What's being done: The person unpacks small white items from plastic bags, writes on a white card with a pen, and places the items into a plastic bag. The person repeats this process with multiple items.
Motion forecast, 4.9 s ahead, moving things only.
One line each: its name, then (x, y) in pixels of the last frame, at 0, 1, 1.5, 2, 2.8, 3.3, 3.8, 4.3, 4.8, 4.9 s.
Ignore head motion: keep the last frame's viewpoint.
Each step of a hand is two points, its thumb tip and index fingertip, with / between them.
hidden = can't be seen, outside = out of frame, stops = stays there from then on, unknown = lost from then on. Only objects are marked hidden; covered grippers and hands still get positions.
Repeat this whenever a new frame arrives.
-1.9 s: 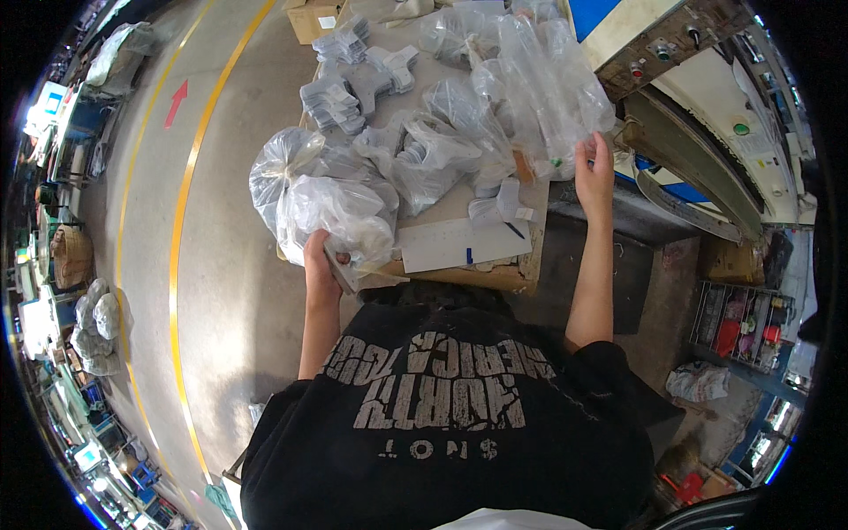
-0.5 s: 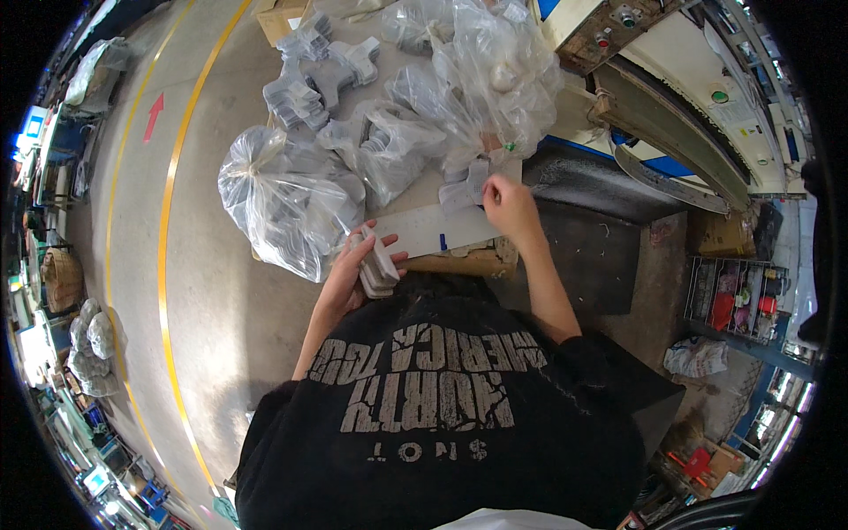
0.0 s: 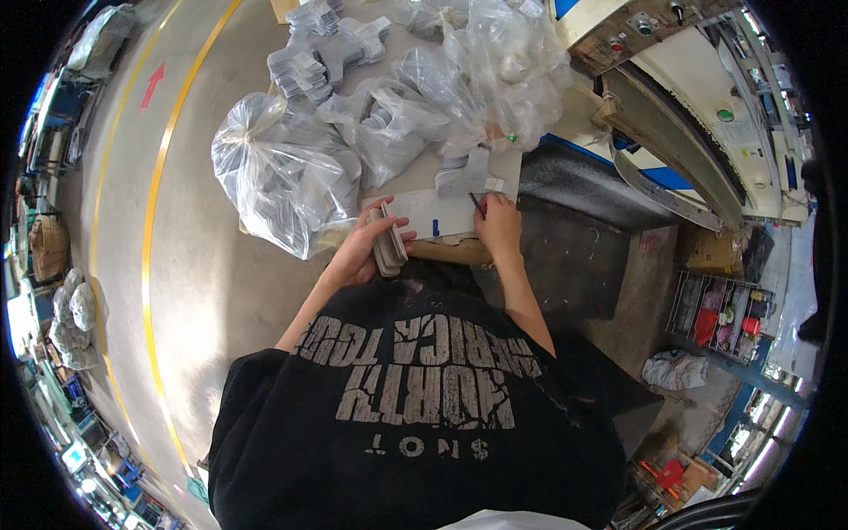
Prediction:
blue ballpoint pen: (477, 205) (480, 220) (436, 237) (441, 235) (486, 278) (493, 255) (484, 234) stops
stack of small white cards: (388, 241) (389, 232) (389, 237) (391, 235) (426, 246) stops
single white card: hidden hidden hidden (400, 211) (465, 237) stops
left hand: (391, 217)/(390, 199) (389, 208)/(390, 188) (383, 204)/(393, 192) (380, 202)/(396, 193) (419, 255)/(442, 232) (420, 254)/(452, 230) stops
right hand: (477, 213)/(483, 204) (451, 215)/(448, 208) (402, 250)/(412, 228) (410, 230)/(414, 222) (477, 262)/(476, 252) (482, 227)/(476, 226) (476, 209)/(467, 220) stops

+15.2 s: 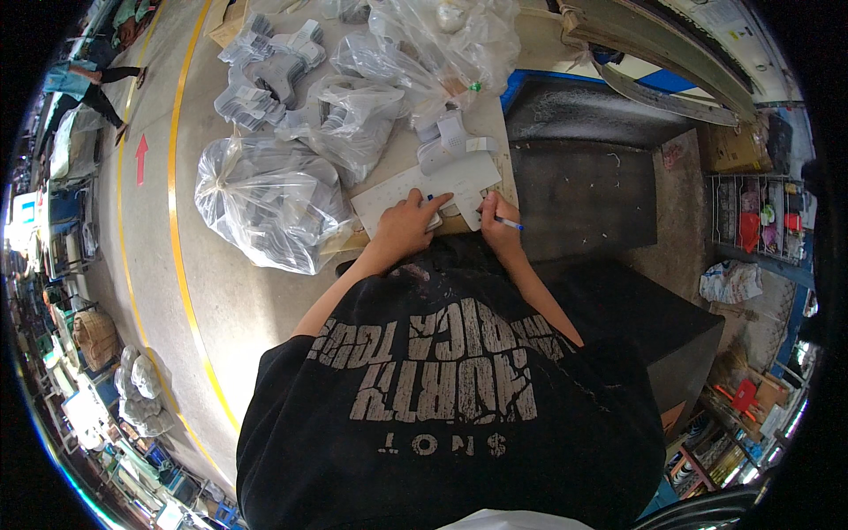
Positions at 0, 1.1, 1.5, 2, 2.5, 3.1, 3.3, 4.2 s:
blue ballpoint pen: (502, 220) (512, 215) (509, 213) (520, 211) (517, 217) (474, 229) (473, 229) (481, 223)
stack of small white cards: (433, 221) (433, 222) (432, 221) (430, 221) (398, 213) (414, 219) stops
left hand: (425, 234)/(449, 194) (425, 235)/(449, 194) (427, 234)/(448, 193) (425, 233)/(444, 192) (401, 202)/(400, 177) (417, 195)/(420, 181) (416, 195)/(421, 182) (422, 214)/(414, 181)
right hand: (486, 194)/(483, 205) (493, 193)/(487, 206) (494, 190)/(486, 210) (503, 179)/(492, 196) (489, 190)/(479, 202) (433, 227)/(437, 214) (435, 221)/(436, 217) (454, 213)/(453, 205)

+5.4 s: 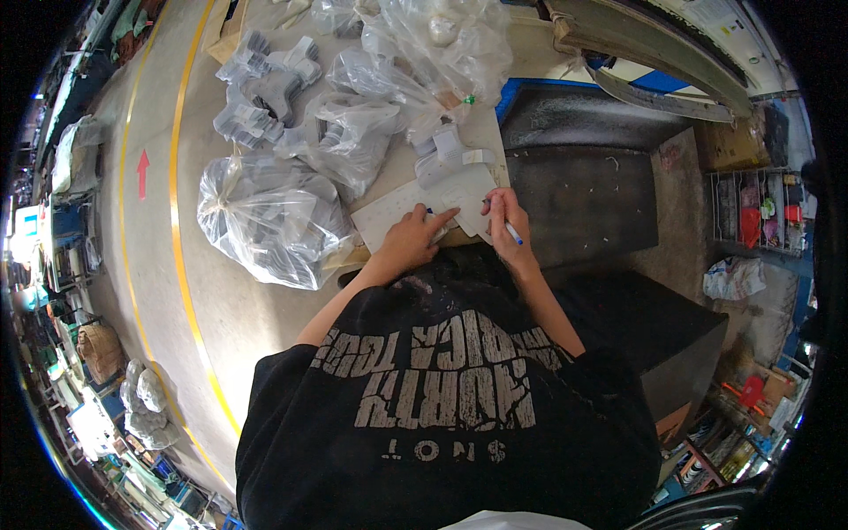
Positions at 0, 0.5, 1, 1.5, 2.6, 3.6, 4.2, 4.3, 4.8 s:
blue ballpoint pen: (510, 229) (494, 217) (489, 217) (492, 216) (495, 214) stops
right hand: (490, 197)/(485, 204) (474, 192)/(475, 202) (469, 194)/(470, 199) (475, 191)/(475, 201) (482, 187)/(482, 198) (476, 199)/(477, 204) stops

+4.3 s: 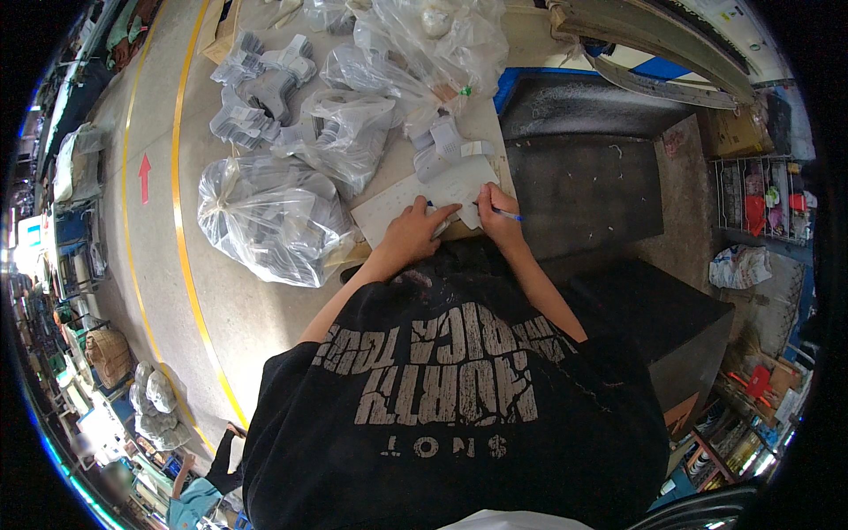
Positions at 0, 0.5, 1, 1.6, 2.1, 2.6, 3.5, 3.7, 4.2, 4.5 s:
blue ballpoint pen: (501, 212) (501, 211) (507, 209) (505, 217) (513, 223) (498, 230) (517, 220) (506, 218) stops
right hand: (480, 188)/(483, 197) (481, 187)/(484, 195) (489, 183)/(487, 192) (485, 194)/(484, 205) (486, 196)/(488, 201) (485, 218)/(502, 198) (502, 191)/(499, 202) (491, 191)/(493, 198) stops

